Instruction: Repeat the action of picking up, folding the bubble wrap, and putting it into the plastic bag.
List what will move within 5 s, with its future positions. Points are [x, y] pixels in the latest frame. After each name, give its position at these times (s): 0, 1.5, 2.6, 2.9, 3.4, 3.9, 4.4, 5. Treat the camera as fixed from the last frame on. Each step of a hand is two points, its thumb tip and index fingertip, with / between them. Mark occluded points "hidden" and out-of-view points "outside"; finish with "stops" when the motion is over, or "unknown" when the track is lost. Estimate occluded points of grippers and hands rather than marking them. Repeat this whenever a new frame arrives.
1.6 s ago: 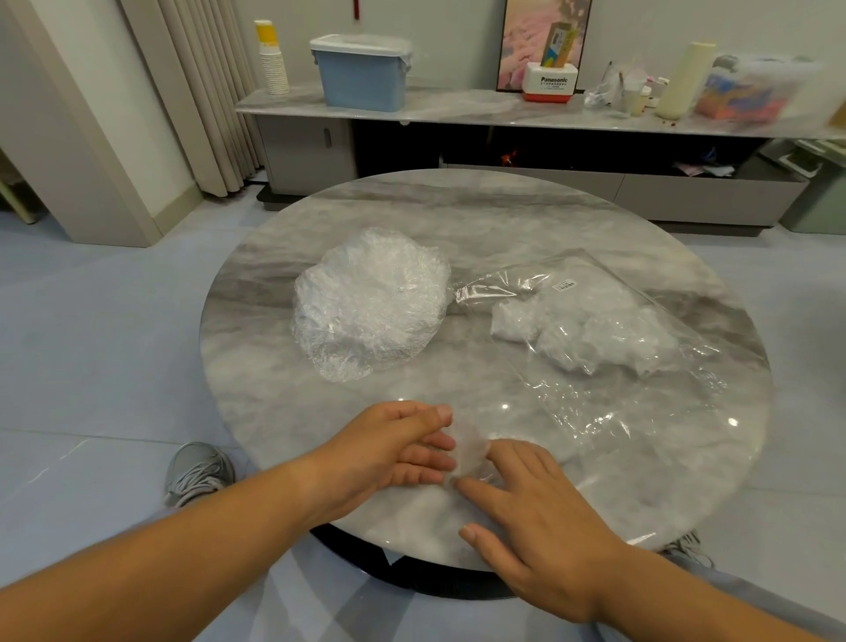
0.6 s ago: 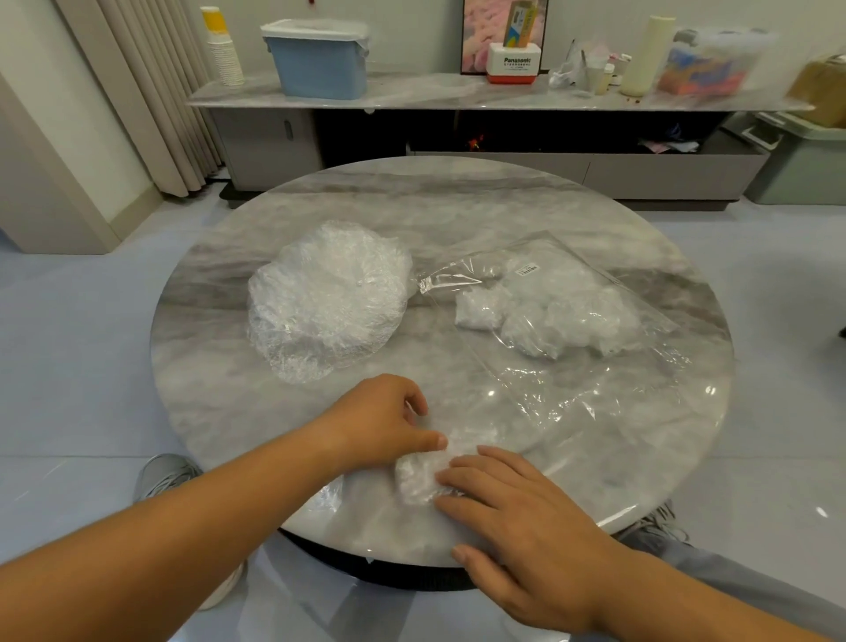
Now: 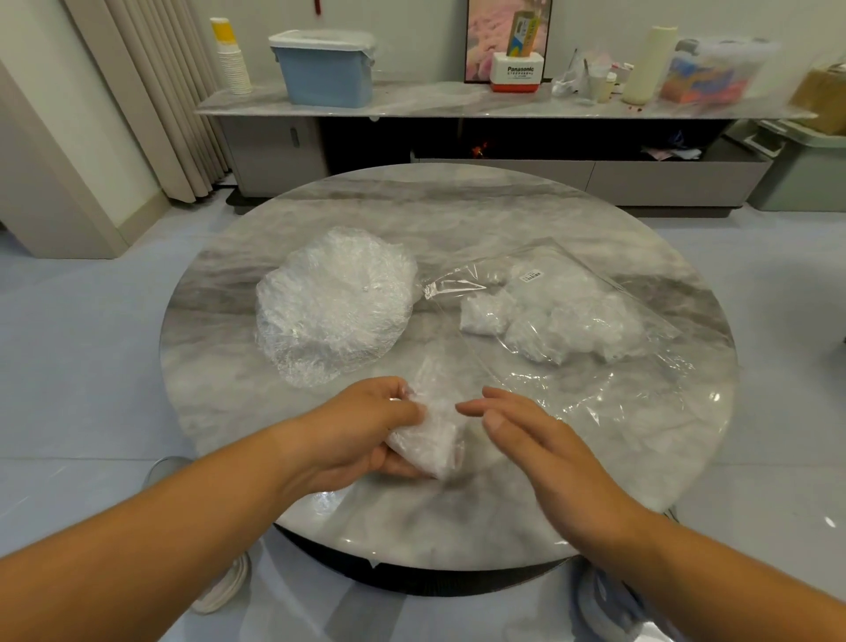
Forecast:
clear plastic wrap cover: [432, 426] [486, 398] [667, 350] [656, 309] hidden hidden hidden hidden
clear plastic wrap cover: hidden hidden hidden hidden hidden hidden [315, 345] [340, 361]
transparent plastic bag: [560, 328] [560, 328] [570, 323] [576, 319] [565, 324] stops
left hand: [428, 419]/[437, 410] [488, 390]/[486, 348] [656, 433]/[619, 362] [655, 437]/[624, 352] [631, 436]/[606, 365] [486, 346]/[480, 330] [390, 404]/[371, 382] [398, 489]/[395, 463]
right hand: [473, 414]/[452, 408] [531, 405]/[491, 402] [761, 331]/[679, 357] [756, 293]/[653, 312] [727, 277]/[657, 309] [572, 320]/[548, 356] [416, 423]/[442, 440] [439, 501]/[432, 476]

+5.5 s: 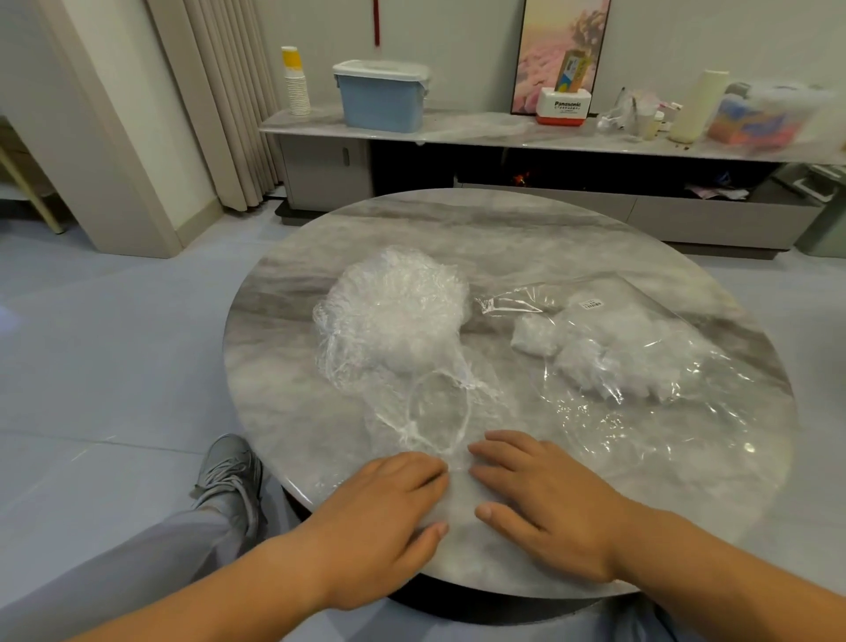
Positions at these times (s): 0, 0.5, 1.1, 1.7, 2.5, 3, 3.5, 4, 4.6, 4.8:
clear plastic wrap cover: [434, 413] [479, 448] [480, 446] [479, 436] [474, 431] [472, 449] [462, 466] [464, 472] [455, 474] [447, 471]
left hand: [450, 524]/[459, 471] [453, 565]/[451, 496] [461, 538]/[457, 487] [458, 458]/[445, 463] [470, 438]/[439, 393] [467, 437]/[437, 387] [466, 460]/[441, 401] [456, 456]/[416, 437] [447, 462]/[414, 451] [448, 457]/[420, 448]
right hand: [479, 506]/[461, 472] [528, 535]/[514, 532] [510, 535]/[482, 501] [516, 495]/[499, 473] [492, 467]/[482, 455] [475, 369]/[469, 401] [492, 493]/[480, 474] [494, 543]/[475, 470] [483, 504]/[473, 467] [469, 520]/[467, 506]

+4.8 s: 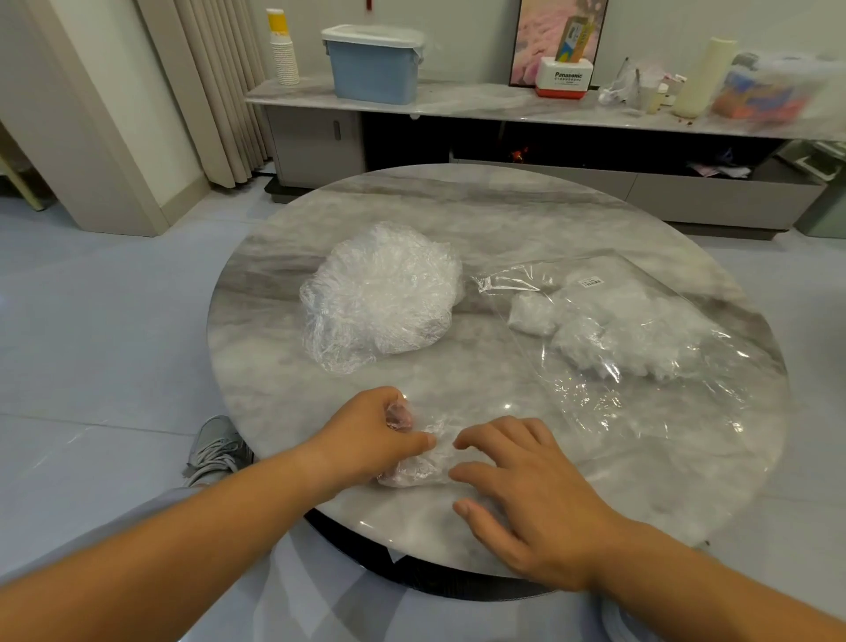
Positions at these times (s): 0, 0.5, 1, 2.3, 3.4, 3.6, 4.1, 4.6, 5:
clear plastic wrap cover: [436, 453] [467, 444] [488, 438] [519, 412] [494, 449] [509, 416] [734, 385] [726, 404] [706, 348]
left hand: [438, 438]/[409, 429] [453, 413]/[434, 418] [457, 420]/[471, 407] [513, 420]/[523, 398] [503, 433]/[507, 420] [508, 399]/[516, 377] [638, 349]/[650, 365] [695, 452]/[658, 381] [708, 463]/[673, 370]
right hand: [457, 502]/[456, 487] [454, 517]/[453, 502] [482, 543]/[467, 498] [566, 382]/[533, 385] [516, 506]/[502, 432] [562, 439]/[539, 406] [809, 328]/[734, 368] [825, 362]/[736, 410] [807, 335]/[697, 345]

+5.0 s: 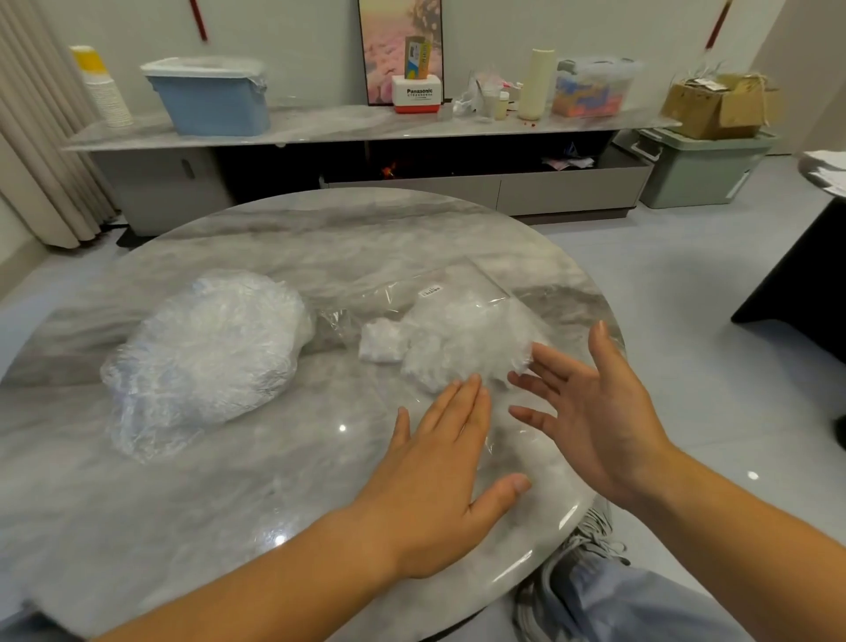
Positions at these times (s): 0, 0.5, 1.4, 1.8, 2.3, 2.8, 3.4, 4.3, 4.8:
clear plastic wrap cover: hidden hidden hidden hidden [140, 405] [241, 496] [274, 490] [275, 474] [281, 477]
left hand: [525, 477]/[492, 382] [517, 485]/[489, 386] [495, 471]/[487, 416] [297, 419]/[289, 392] [201, 472]/[188, 413] [249, 611]/[281, 551] [260, 634]/[283, 535] [254, 496]/[236, 505] [262, 469]/[225, 486]
right hand: [592, 324]/[520, 347] [555, 276]/[493, 314] [574, 339]/[535, 375] [313, 438]/[313, 457] [257, 500]/[288, 490] [286, 587]/[304, 586] [289, 621]/[295, 604] [282, 540]/[289, 517] [290, 562]/[285, 518]

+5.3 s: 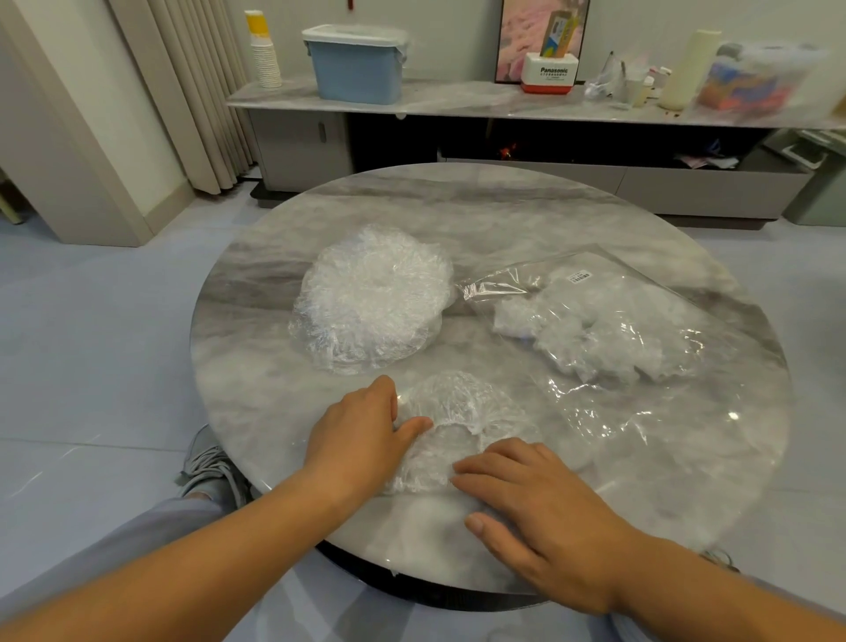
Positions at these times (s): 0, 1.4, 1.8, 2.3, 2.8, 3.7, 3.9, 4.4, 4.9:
clear plastic wrap cover: [452, 430] [436, 447] [440, 462] [439, 462] [422, 460] [454, 449] [468, 448] [482, 439] [489, 448]
left hand: [430, 409]/[388, 417] [441, 426]/[403, 386] [434, 414]/[414, 438] [430, 441]/[364, 446] [414, 437]/[388, 436] [436, 421]/[428, 432] [440, 426]/[445, 431] [439, 432]/[454, 415] [499, 438]/[470, 411]
right hand: [468, 515]/[450, 485] [470, 435]/[452, 454] [464, 529]/[453, 502] [462, 529]/[452, 504] [451, 503]/[449, 476] [433, 533]/[410, 492] [471, 531]/[458, 486] [496, 532]/[484, 485] [510, 531]/[495, 488]

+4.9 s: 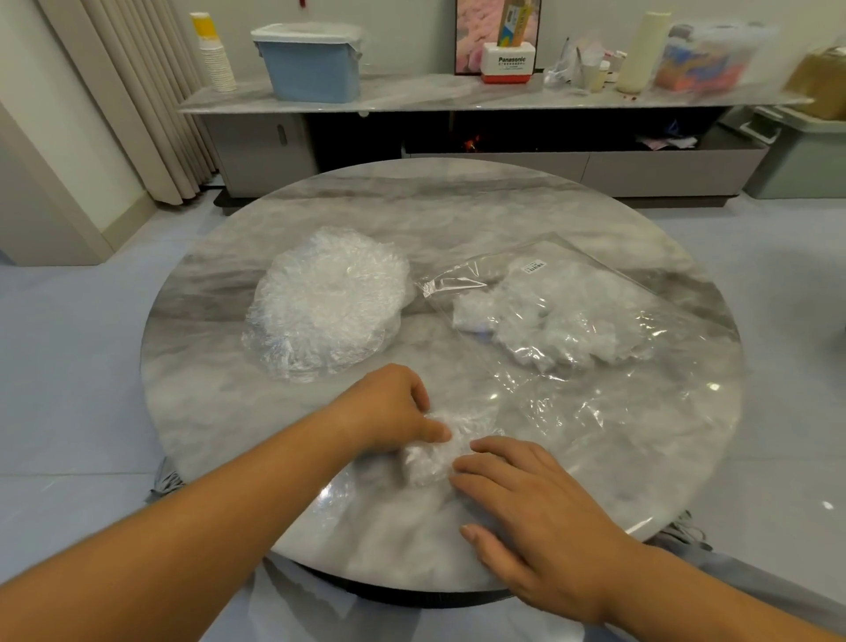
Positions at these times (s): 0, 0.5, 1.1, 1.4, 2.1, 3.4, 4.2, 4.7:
clear plastic wrap cover: [447, 446] [436, 394] [434, 458] [428, 459] [432, 426] [681, 369] hidden hidden
transparent plastic bag: [566, 328] [566, 328] [566, 328] [566, 328] [566, 328] [583, 323] [546, 318] [551, 328]
left hand: [456, 435]/[429, 410] [433, 397]/[437, 392] [438, 438]/[468, 441] [428, 376]/[474, 438] [434, 426]/[441, 389] [662, 436]/[623, 364] [595, 416]/[588, 354] [596, 455]/[574, 384]
right hand: [467, 529]/[454, 486] [481, 414]/[461, 399] [462, 468]/[444, 429] [461, 510]/[441, 428] [473, 453]/[448, 415] [783, 311]/[699, 371] [642, 256]/[566, 286] [669, 296]/[624, 327]

